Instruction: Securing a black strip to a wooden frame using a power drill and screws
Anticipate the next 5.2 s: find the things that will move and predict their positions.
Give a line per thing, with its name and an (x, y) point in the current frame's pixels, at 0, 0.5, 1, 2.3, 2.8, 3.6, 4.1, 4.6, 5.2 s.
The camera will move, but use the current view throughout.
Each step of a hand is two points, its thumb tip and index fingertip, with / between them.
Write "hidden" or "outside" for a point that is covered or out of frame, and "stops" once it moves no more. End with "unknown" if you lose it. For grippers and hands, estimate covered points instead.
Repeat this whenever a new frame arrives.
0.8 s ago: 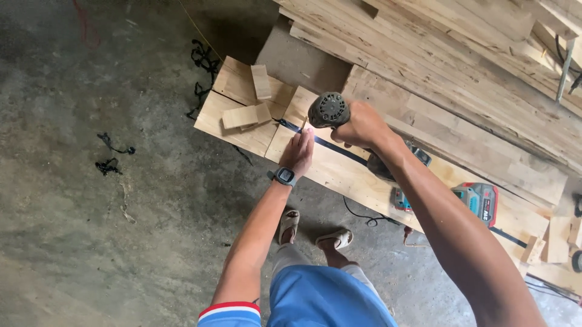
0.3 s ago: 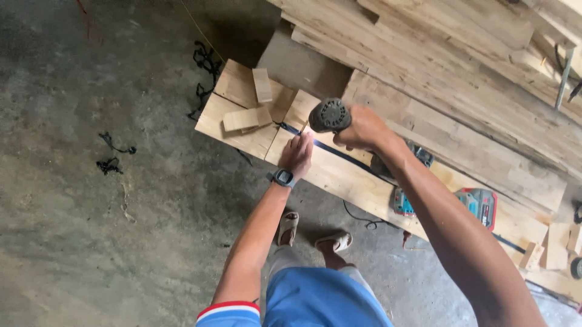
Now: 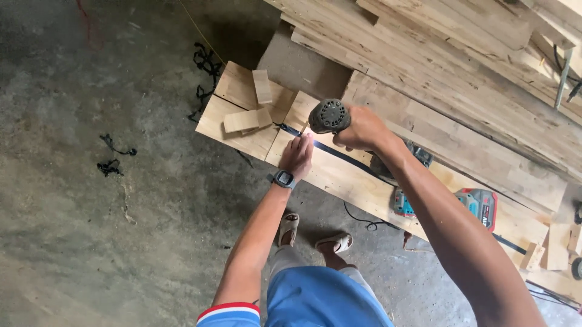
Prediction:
black cordless impact driver: (351, 134) (349, 137) (349, 133) (345, 131) (348, 128) (347, 132) (347, 132) (363, 146) (471, 215)
left hand: (309, 146)/(311, 134) (309, 148)/(311, 135) (308, 147)/(311, 134) (309, 146)/(312, 134) (307, 141)/(300, 137) (308, 142)/(301, 137) (308, 141)/(301, 139) (308, 143)/(301, 141) (318, 133)/(309, 119)
right hand: (331, 142)/(331, 129) (331, 144)/(329, 128) (336, 143)/(330, 118) (334, 138)/(325, 116) (339, 136)/(344, 126) (335, 145)/(331, 125) (334, 144)/(330, 119) (340, 144)/(336, 131) (450, 214)/(478, 164)

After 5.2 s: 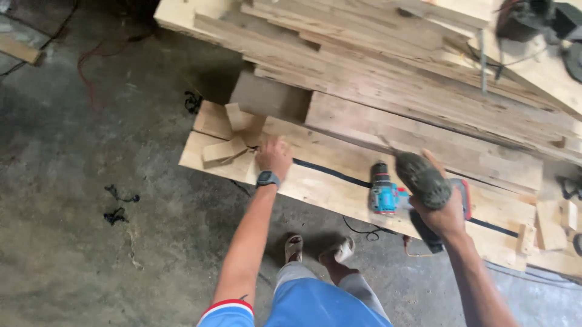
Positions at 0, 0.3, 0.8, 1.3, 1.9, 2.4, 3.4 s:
black cordless impact driver: (427, 195) (466, 214) (510, 200) (494, 199) (498, 202) stops
teal cordless drill: (402, 197) (402, 197) (402, 197) (402, 197) (402, 197) (416, 197) (411, 187)
small wooden block: (280, 151) (284, 147) (291, 141) (289, 137) (276, 140) (271, 155) (276, 156)
left hand: (289, 149)/(279, 138) (282, 142)/(277, 143) (271, 125)/(274, 135) (281, 146)/(271, 139) (265, 130)/(253, 126) (263, 144)/(263, 139) (329, 151)/(342, 145)
right hand: (410, 198)/(423, 149) (450, 219)/(468, 175) (491, 197)/(513, 160) (476, 195)/(496, 161) (482, 196)/(515, 174) (397, 212)/(396, 177) (393, 193)/(399, 165)

